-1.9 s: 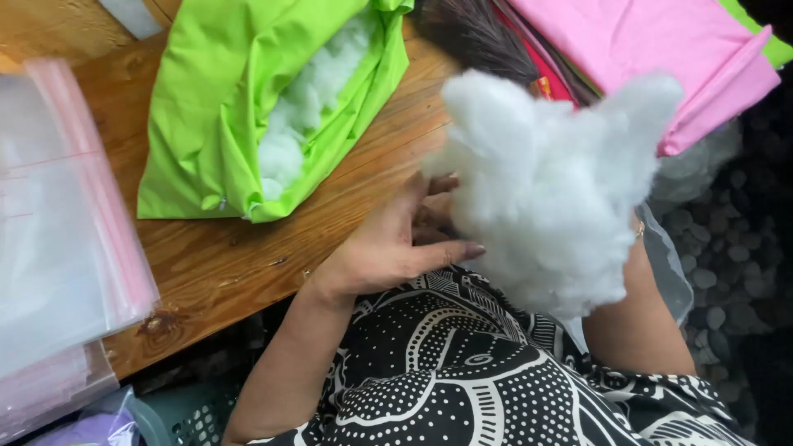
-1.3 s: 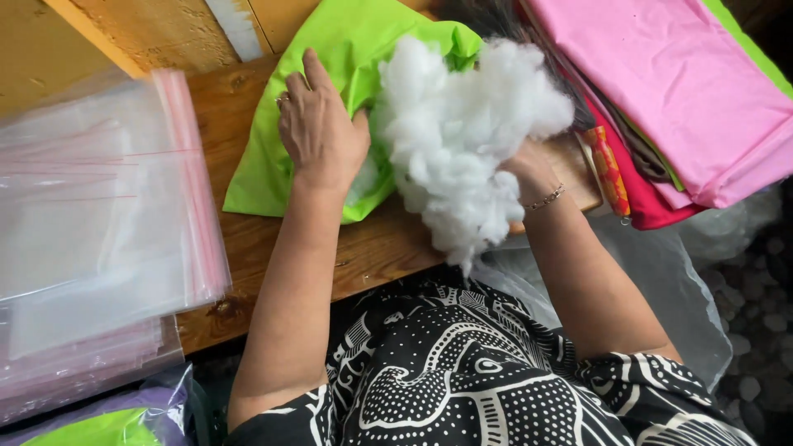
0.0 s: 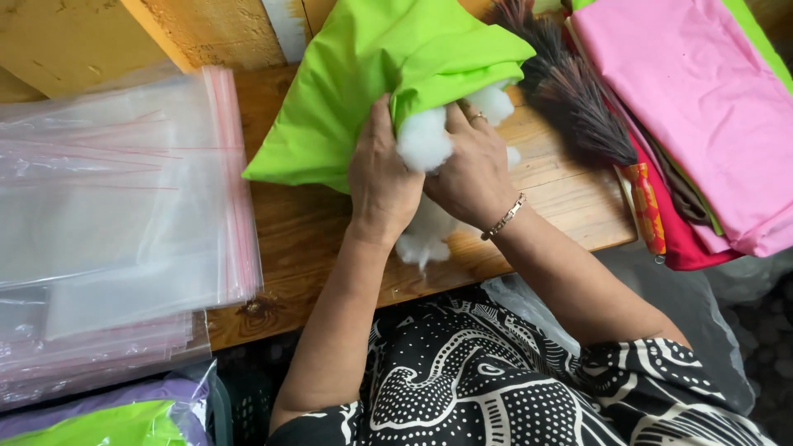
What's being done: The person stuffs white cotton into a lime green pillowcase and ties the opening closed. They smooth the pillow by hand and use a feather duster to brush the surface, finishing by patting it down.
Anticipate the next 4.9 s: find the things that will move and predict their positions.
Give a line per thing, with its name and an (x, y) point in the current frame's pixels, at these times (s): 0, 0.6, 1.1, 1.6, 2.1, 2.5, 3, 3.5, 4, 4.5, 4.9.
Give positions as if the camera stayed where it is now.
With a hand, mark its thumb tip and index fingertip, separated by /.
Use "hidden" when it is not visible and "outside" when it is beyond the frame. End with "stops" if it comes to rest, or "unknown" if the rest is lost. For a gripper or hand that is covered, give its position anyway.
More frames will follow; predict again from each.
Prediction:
lime green pillowcase: (384, 87) (408, 163) (357, 156) (347, 139) (367, 126) (338, 124) (344, 123) (346, 120) (342, 103) (351, 88) (372, 104)
clump of white cotton stuffing: (440, 155) (483, 178) (423, 185) (431, 128) (463, 155) (428, 123) (441, 124) (431, 163) (437, 156) (446, 127) (446, 206)
left hand: (416, 138)/(390, 96) (439, 85)/(411, 60) (365, 84)/(358, 71) (387, 94)/(384, 77) (450, 129)/(442, 82) (397, 101)/(373, 67) (391, 100)/(375, 62) (390, 96)/(376, 67) (385, 93)/(372, 57) (356, 110)/(361, 110) (453, 67)/(453, 71)
right hand: (420, 161)/(426, 118) (438, 147)/(444, 128) (409, 212)/(402, 194) (405, 177)/(401, 160) (413, 189)/(406, 179) (428, 184)/(397, 168) (445, 44)/outside (422, 192)/(394, 145) (380, 165)/(370, 144) (460, 59)/(458, 59) (426, 106)/(424, 89)

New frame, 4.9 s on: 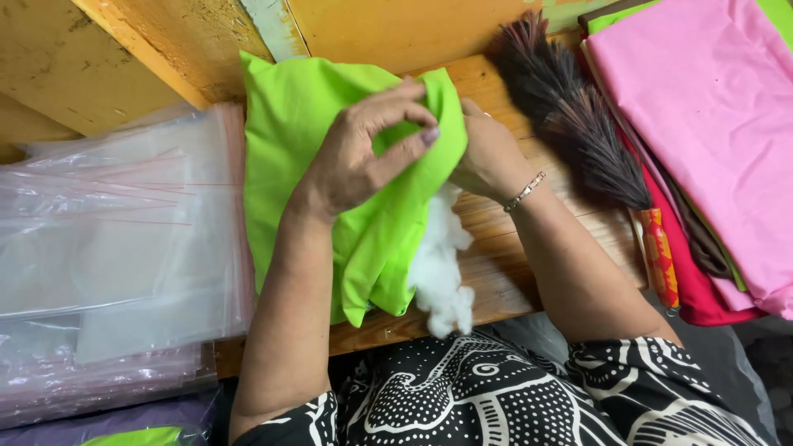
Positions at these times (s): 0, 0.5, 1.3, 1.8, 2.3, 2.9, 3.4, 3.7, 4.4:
clump of white cotton stuffing: (440, 254) (441, 257) (440, 226) (411, 204) (424, 210) (435, 224) (441, 248) (447, 250) (431, 245)
left hand: (432, 140)/(438, 135) (403, 125)/(397, 101) (412, 140)/(387, 105) (392, 123)/(381, 93) (389, 126)/(375, 95) (382, 124)/(377, 89) (414, 141)/(400, 100) (404, 132)/(409, 99) (404, 146)/(403, 103)
right hand: (424, 150)/(424, 130) (401, 189)/(389, 158) (434, 279)/(469, 189) (379, 276)/(366, 256) (393, 318)/(392, 313) (436, 211)/(433, 192) (435, 191)/(424, 182) (450, 148)/(447, 140) (413, 296)/(423, 249)

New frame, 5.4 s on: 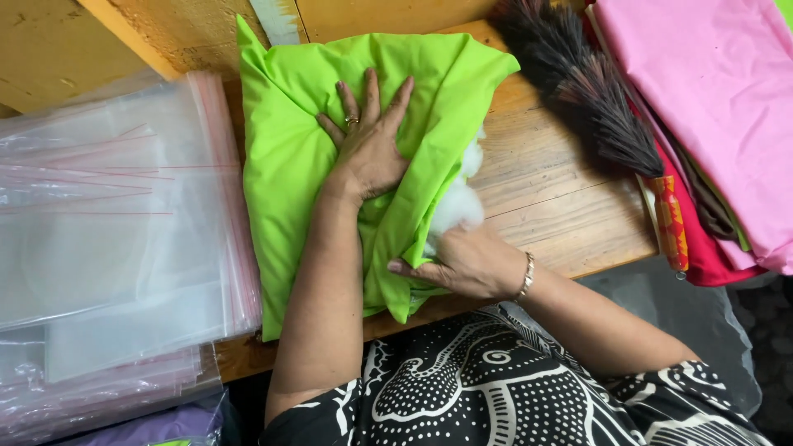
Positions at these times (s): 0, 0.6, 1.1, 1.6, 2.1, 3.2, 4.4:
lime green pillowcase: (357, 173) (359, 177) (358, 178) (368, 178) (373, 177) (379, 173) (342, 168)
clump of white cotton stuffing: (460, 201) (470, 172) (473, 189) hidden hidden hidden hidden
left hand: (400, 161)/(407, 76) (384, 153)/(401, 75) (426, 153)/(404, 74) (461, 154)/(414, 69) (463, 158)/(415, 76) (449, 133)/(408, 71) (484, 237)/(451, 150)
right hand: (400, 272)/(445, 260) (437, 269)/(442, 188) (438, 285)/(425, 251) (407, 222)/(405, 184) (498, 103)/(541, 48) (483, 207)/(480, 190) (456, 90)/(479, 28)

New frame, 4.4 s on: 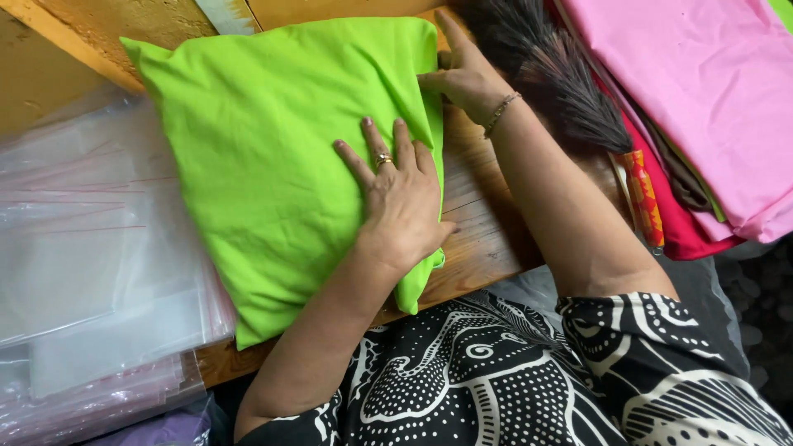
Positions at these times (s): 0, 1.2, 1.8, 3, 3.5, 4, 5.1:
lime green pillowcase: (310, 167) (362, 133) (378, 128) (365, 139) (363, 137) (362, 129) (359, 128)
left hand: (455, 226)/(415, 141) (466, 176)/(415, 102) (297, 193)/(323, 129) (458, 146)/(443, 88) (467, 156)/(447, 92) (472, 149)/(447, 90) (473, 206)/(468, 200)
right hand: (419, 79)/(439, 14) (423, 225)/(420, 212) (486, 286)/(533, 268) (458, 94)/(452, 72) (485, 122)/(490, 127) (458, 233)/(469, 229) (478, 194)/(475, 183)

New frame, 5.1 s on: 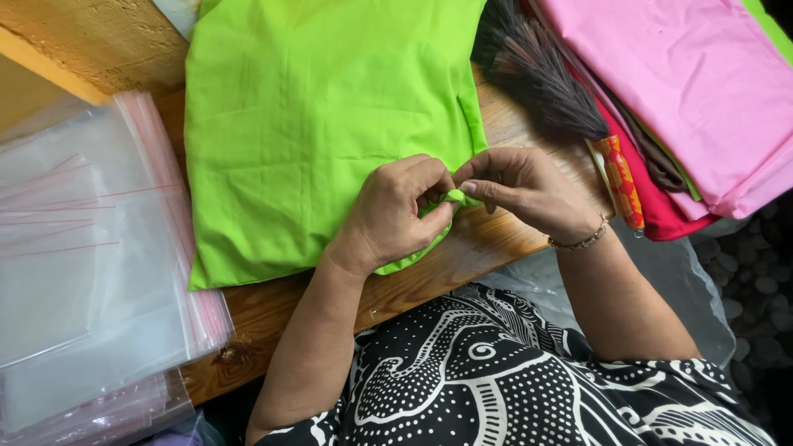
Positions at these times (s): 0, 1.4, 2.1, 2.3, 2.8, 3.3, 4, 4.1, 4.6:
lime green pillowcase: (332, 130) (334, 143) (359, 151) (360, 160) (393, 165) (378, 196) (436, 173) (406, 170) (389, 153)
left hand: (453, 203)/(447, 197) (457, 249)/(452, 240) (456, 204)/(454, 189) (370, 132)/(344, 112) (315, 172)/(313, 168) (465, 297)/(469, 247) (420, 197)/(404, 146) (404, 188)/(378, 136) (339, 167)/(286, 114)
right hand: (457, 190)/(453, 180) (508, 153)/(513, 150) (498, 125)/(533, 87) (429, 226)/(451, 132) (447, 85)/(473, 89) (375, 63)/(367, 17) (431, 137)/(443, 84) (402, 159)/(415, 117) (439, 150)/(451, 104)

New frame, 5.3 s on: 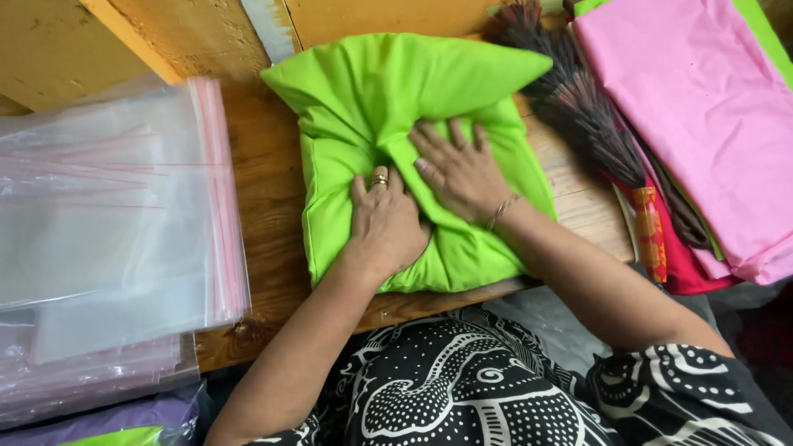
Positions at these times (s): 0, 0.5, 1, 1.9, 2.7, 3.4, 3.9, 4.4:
lime green pillowcase: (415, 161) (411, 202) (404, 204) (418, 218) (431, 209) (433, 179) (447, 157) (430, 202)
left hand: (423, 217)/(417, 185) (382, 227)/(363, 168) (424, 130)/(380, 92) (392, 154)/(376, 141) (410, 148)/(386, 122) (342, 89)/(306, 88) (331, 190)/(308, 213) (419, 177)/(359, 128)
right hand: (416, 164)/(408, 132) (478, 157)/(464, 142) (332, 155)/(314, 113) (394, 122)/(409, 125) (431, 55)/(453, 74) (485, 74)/(523, 82) (526, 44)/(519, 52) (497, 87)/(523, 98)

